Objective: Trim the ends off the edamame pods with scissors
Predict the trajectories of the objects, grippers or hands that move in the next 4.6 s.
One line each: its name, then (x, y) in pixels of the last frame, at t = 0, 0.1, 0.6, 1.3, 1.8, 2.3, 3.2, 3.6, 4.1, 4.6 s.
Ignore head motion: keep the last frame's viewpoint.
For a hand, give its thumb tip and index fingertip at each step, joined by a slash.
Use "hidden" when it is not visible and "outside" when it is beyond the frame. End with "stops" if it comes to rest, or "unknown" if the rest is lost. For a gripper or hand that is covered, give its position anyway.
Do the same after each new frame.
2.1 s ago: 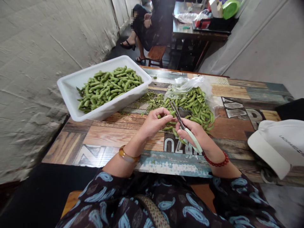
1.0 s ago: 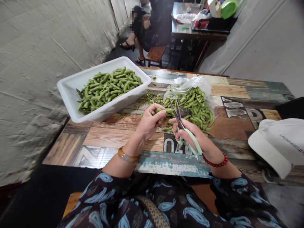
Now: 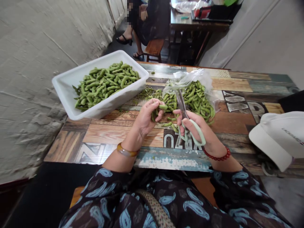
scissors with pale green handles: (187, 118) (189, 116) (190, 116) (184, 123) (182, 126) (181, 126) (181, 126) (183, 123) (181, 125) (181, 125)
green edamame pod: hidden hidden (171, 121) (162, 111) (162, 113) (164, 114) (162, 114) (163, 111) (162, 108) (165, 111)
left hand: (164, 106)/(160, 107) (163, 104)/(158, 108) (170, 126)/(169, 126) (168, 110)/(167, 109) (170, 111)/(166, 113) (172, 112)/(166, 114) (172, 112)/(166, 115) (168, 110)/(166, 108) (165, 108)/(160, 107) (171, 112)/(164, 111)
right hand: (179, 122)/(172, 117) (184, 118)/(176, 113) (185, 117)/(178, 111) (177, 125)/(170, 119) (174, 131)/(173, 130) (172, 132)/(171, 127) (172, 131)/(172, 130) (177, 124)/(174, 125) (178, 128)/(167, 121) (177, 127)/(170, 127)

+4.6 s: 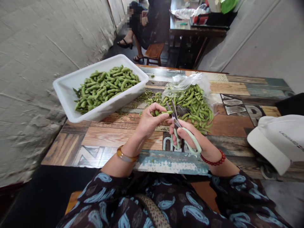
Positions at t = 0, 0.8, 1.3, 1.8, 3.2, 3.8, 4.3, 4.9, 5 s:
scissors with pale green handles: (180, 127) (190, 118) (196, 113) (190, 118) (180, 129) (183, 123) (181, 127) stops
green edamame pod: (165, 113) (151, 111) hidden hidden hidden hidden hidden hidden hidden
green edamame pod: hidden hidden (174, 121) (163, 111) (161, 115) (156, 113) (160, 115) stops
left hand: (171, 114)/(164, 113) (156, 103)/(153, 104) (172, 123)/(173, 123) (167, 109)/(165, 112) (173, 116)/(164, 118) (168, 111)/(162, 113) (168, 110)/(162, 114) (169, 110)/(164, 113) (169, 110)/(164, 113)
right hand: (176, 129)/(170, 129) (188, 117)/(178, 112) (195, 112)/(185, 107) (186, 117)/(178, 111) (172, 134)/(169, 129) (177, 124)/(172, 119) (174, 131)/(168, 124) (173, 132)/(168, 125) (173, 133)/(169, 127)

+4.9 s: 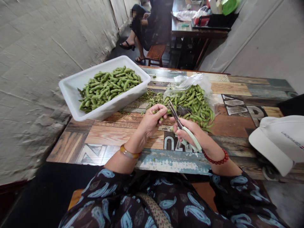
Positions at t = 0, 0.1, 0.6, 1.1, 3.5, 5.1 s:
scissors with pale green handles: (182, 126) (182, 126) (181, 127) (181, 127) (240, 123) (209, 84)
clear plastic bag of edamame: (191, 97) (191, 97) (191, 97) (191, 97) (191, 97) (192, 89)
right hand: (175, 131)/(170, 124) (174, 132)/(170, 126) (173, 132)/(172, 129) (174, 134)/(170, 125) (231, 126)/(226, 113) (201, 83)/(202, 80)

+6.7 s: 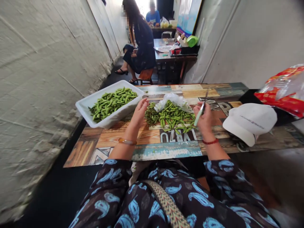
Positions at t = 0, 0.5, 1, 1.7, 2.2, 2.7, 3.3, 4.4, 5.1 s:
scissors with pale green handles: (201, 110) (212, 125) (187, 118) (164, 125) (164, 113) (189, 102) (182, 108) (173, 114) (182, 117)
left hand: (147, 103)/(148, 99) (150, 114)/(151, 112) (153, 113)/(154, 110) (149, 112)/(152, 111) (152, 115)/(154, 115) (152, 117)/(154, 115) (149, 114)/(151, 113) (157, 119)/(159, 117) (157, 118)/(158, 118)
right hand: (194, 109)/(198, 104) (207, 120)/(205, 119) (182, 116)/(180, 114) (159, 128)/(157, 126) (159, 113)/(158, 112) (185, 102)/(181, 100) (176, 110)/(175, 105) (170, 117)/(168, 110) (174, 119)/(174, 108)

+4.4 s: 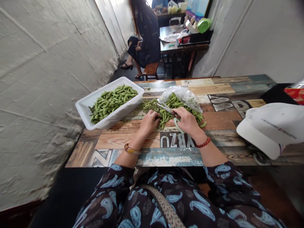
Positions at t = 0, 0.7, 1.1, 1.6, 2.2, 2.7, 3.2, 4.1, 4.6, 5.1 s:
scissors with pale green handles: (175, 116) (185, 120) (171, 129) (171, 109) (176, 108) (176, 108) (168, 120) (168, 120) (172, 116) (168, 119)
left hand: (158, 120)/(160, 118) (158, 119)/(160, 119) (157, 117)/(158, 118) (155, 117)/(158, 114) (155, 116)/(157, 113) (159, 114)/(157, 113) (161, 116)/(162, 116) (163, 117)/(164, 118) (159, 115)/(158, 115) (157, 114)/(154, 113)
right hand: (172, 119)/(170, 111) (176, 122)/(177, 109) (172, 138)/(166, 125) (169, 114)/(169, 102) (173, 113)/(174, 101) (172, 116)/(172, 103) (166, 127)/(163, 114) (164, 129)/(162, 117) (166, 122)/(166, 112) (165, 127)/(163, 115)

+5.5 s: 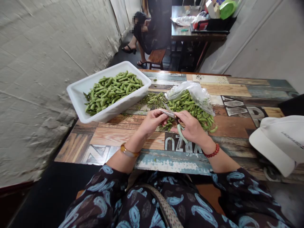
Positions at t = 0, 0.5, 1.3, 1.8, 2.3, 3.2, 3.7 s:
scissors with pale green handles: (177, 120) (176, 120) (176, 121) (183, 117) (181, 118) (176, 122) (176, 123)
green edamame pod: (166, 117) (167, 118) (167, 120) (157, 110) hidden hidden hidden
left hand: (170, 115)/(170, 116) (171, 115)/(168, 114) (171, 117)/(169, 117) (160, 112)/(160, 113) (163, 121)/(163, 122) (170, 118)/(170, 118) (171, 119)/(171, 119)
right hand: (171, 129)/(171, 114) (171, 130)/(171, 115) (171, 130)/(170, 117) (175, 123)/(176, 111) (174, 124)/(175, 112) (171, 132)/(170, 116) (172, 131)/(170, 117)

